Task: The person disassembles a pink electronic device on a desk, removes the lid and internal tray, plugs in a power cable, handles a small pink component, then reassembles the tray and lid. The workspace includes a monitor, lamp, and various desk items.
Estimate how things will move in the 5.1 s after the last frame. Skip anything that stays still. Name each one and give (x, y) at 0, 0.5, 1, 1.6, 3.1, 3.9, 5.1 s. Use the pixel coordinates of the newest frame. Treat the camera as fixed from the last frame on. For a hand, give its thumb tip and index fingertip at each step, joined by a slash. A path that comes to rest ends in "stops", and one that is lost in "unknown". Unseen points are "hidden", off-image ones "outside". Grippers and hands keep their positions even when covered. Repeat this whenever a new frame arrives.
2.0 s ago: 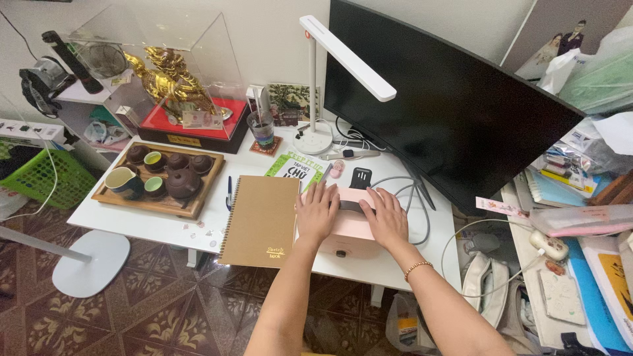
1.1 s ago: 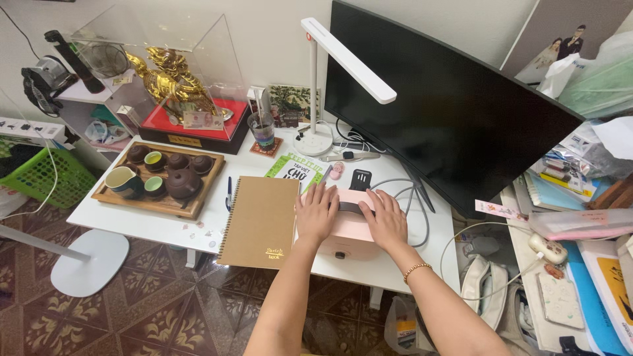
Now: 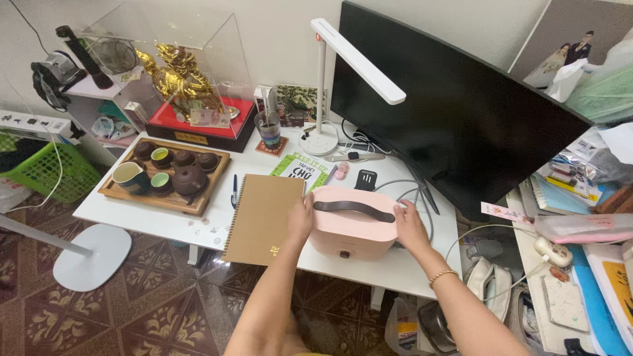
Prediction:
pink lid with dark handle: (354, 214) (354, 212) (354, 213) (352, 212) (354, 214) (354, 214) (358, 196)
left hand: (310, 195)/(307, 202) (307, 194)/(302, 203) (305, 195)/(302, 205) (311, 196)/(304, 195) (359, 245)/(358, 201) (349, 225)/(329, 196) (307, 195)/(297, 184)
right hand: (397, 207)/(403, 203) (398, 211)/(393, 225) (395, 208)/(398, 231) (397, 209)/(397, 233) (405, 219)/(397, 225) (396, 226)/(400, 223) (409, 212)/(416, 201)

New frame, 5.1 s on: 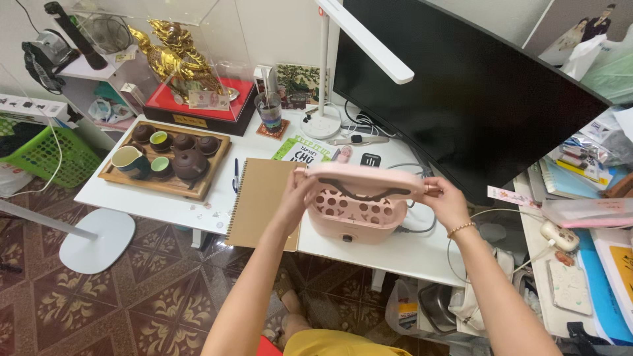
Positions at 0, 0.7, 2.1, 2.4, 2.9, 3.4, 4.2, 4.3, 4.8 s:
pink lid with dark handle: (362, 180) (339, 177) (272, 206) stops
left hand: (309, 179)/(298, 167) (292, 192)/(286, 184) (281, 231)/(284, 236) (300, 214)/(295, 218) (315, 188)/(307, 181) (312, 191)/(306, 182) (312, 199)/(305, 184) (312, 199)/(305, 184) (315, 192)/(299, 182)
right hand: (413, 196)/(421, 184) (402, 186)/(411, 163) (394, 208)/(390, 208) (394, 207)/(391, 212) (401, 202)/(391, 213) (396, 208)/(390, 212) (400, 205)/(392, 215) (408, 203)/(396, 213) (391, 204)/(397, 208)

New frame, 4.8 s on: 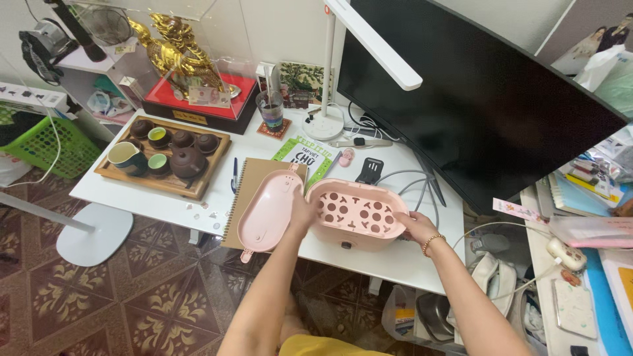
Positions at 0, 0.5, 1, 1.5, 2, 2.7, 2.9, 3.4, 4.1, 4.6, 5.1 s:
pink perforated tray: (357, 211) (357, 210) (356, 211) (357, 212) (359, 213) (358, 211) (361, 206) (315, 176) (279, 195) (286, 191) (286, 192)
left hand: (317, 198)/(300, 187) (314, 198)/(306, 199) (312, 196)/(311, 195) (304, 193)/(303, 202) (306, 191)/(314, 205) (314, 199)/(302, 198) (312, 197)/(305, 192) (268, 200)/(278, 205) (257, 223)/(247, 226) (270, 219)/(250, 224) (271, 215)/(241, 208)
right hand: (395, 213)/(401, 216) (396, 215)/(398, 222) (395, 213)/(394, 222) (396, 214)/(396, 222) (396, 214)/(396, 220) (398, 214)/(399, 222) (399, 206)/(402, 211) (403, 160)/(398, 155) (394, 216)/(391, 211) (397, 222)/(394, 216) (343, 249)/(345, 257)

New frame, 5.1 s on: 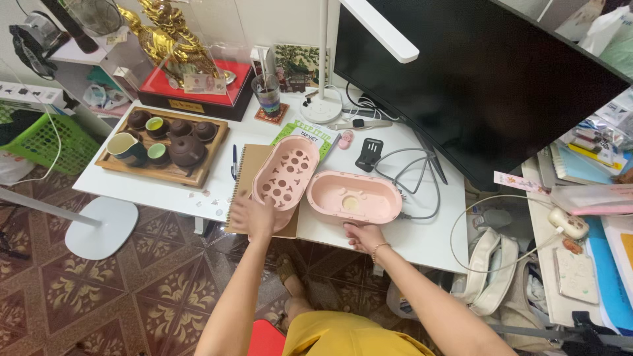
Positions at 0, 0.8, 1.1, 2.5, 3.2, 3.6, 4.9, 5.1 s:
pink appliance base: (354, 199) (352, 198) (352, 198) (350, 195) (349, 197) (349, 197) (354, 189) (354, 182)
gray power cable: (414, 176) (414, 176) (414, 176) (414, 176) (414, 176) (414, 176) (410, 168) (410, 163)
left hand: (272, 196)/(242, 191) (327, 212)/(330, 208) (327, 213)/(329, 208) (328, 213)/(329, 209) (328, 214)/(330, 209) (328, 214)/(331, 209) (365, 228)/(367, 171) (365, 223)/(364, 165)
right hand: (345, 228)/(348, 235) (351, 224)/(347, 227) (351, 226)/(344, 227) (349, 222)/(346, 227) (339, 221)/(344, 227) (339, 222)/(345, 226) (404, 214)/(398, 208) (411, 213)/(406, 211)

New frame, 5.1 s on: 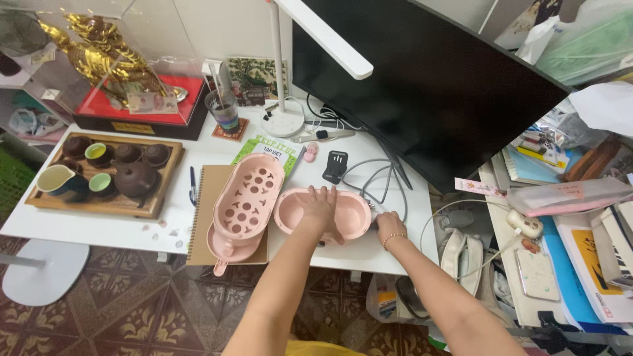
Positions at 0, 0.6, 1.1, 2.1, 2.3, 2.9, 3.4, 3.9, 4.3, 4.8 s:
pink appliance base: (322, 215) (324, 217) (322, 218) (313, 205) (309, 203) (305, 200) (294, 200) (277, 208) (268, 209) (270, 216)
gray power cable: (379, 184) (378, 182) (372, 179) (370, 180) (365, 182) (362, 190) (357, 187) (346, 191) (320, 187) (287, 189)
left hand: (339, 245)/(334, 185) (338, 247)/(340, 188) (337, 249)/(338, 189) (324, 213)/(322, 209) (308, 209)/(310, 204) (284, 204)/(291, 201) (271, 207)/(280, 202) (243, 210)/(254, 213) (236, 212)/(244, 212) (238, 209)/(251, 210)
right hand: (384, 228)/(379, 225) (409, 222)/(407, 220) (397, 196)/(404, 189) (400, 179)/(408, 171) (391, 184)/(399, 176) (372, 207)/(373, 197) (368, 199)/(370, 188) (336, 217)/(339, 207) (305, 214)/(307, 203) (276, 206)/(280, 190)

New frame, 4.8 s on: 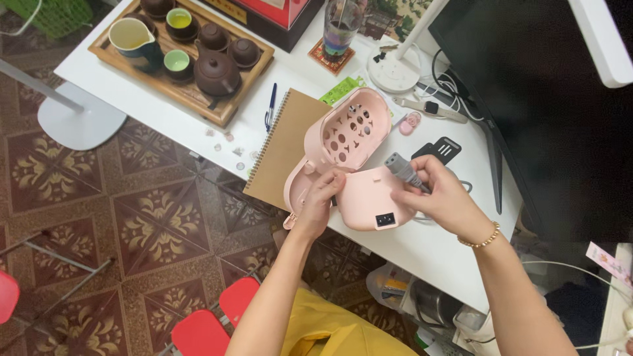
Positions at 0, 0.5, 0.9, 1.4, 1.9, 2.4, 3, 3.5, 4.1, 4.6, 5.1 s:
pink appliance base: (374, 198) (378, 189) (382, 190) (403, 201) (420, 210) (433, 222) (428, 212) (428, 216) (418, 217) (420, 234) (418, 232)
gray power cable: (417, 181) (432, 196) (440, 206) (444, 224) (455, 235) (492, 232) (472, 235) (465, 237) (466, 231) (447, 252) (431, 223)
left hand: (342, 175)/(352, 180) (343, 171)/(349, 181) (347, 169)/(354, 181) (376, 183)/(382, 189) (400, 197)/(401, 203) (435, 233)/(423, 225) (424, 214)/(419, 214) (420, 217)/(415, 219) (429, 241)/(417, 234) (425, 276)/(412, 264) (421, 269)/(408, 260)
right hand: (396, 195)/(405, 177) (437, 218)/(435, 211) (446, 235)/(451, 238) (449, 246)/(466, 260) (470, 250)/(490, 261) (495, 263)/(504, 263) (498, 249)/(497, 246) (480, 243)/(481, 233) (468, 262)/(472, 252) (450, 233)/(469, 208) (420, 220)/(433, 195)

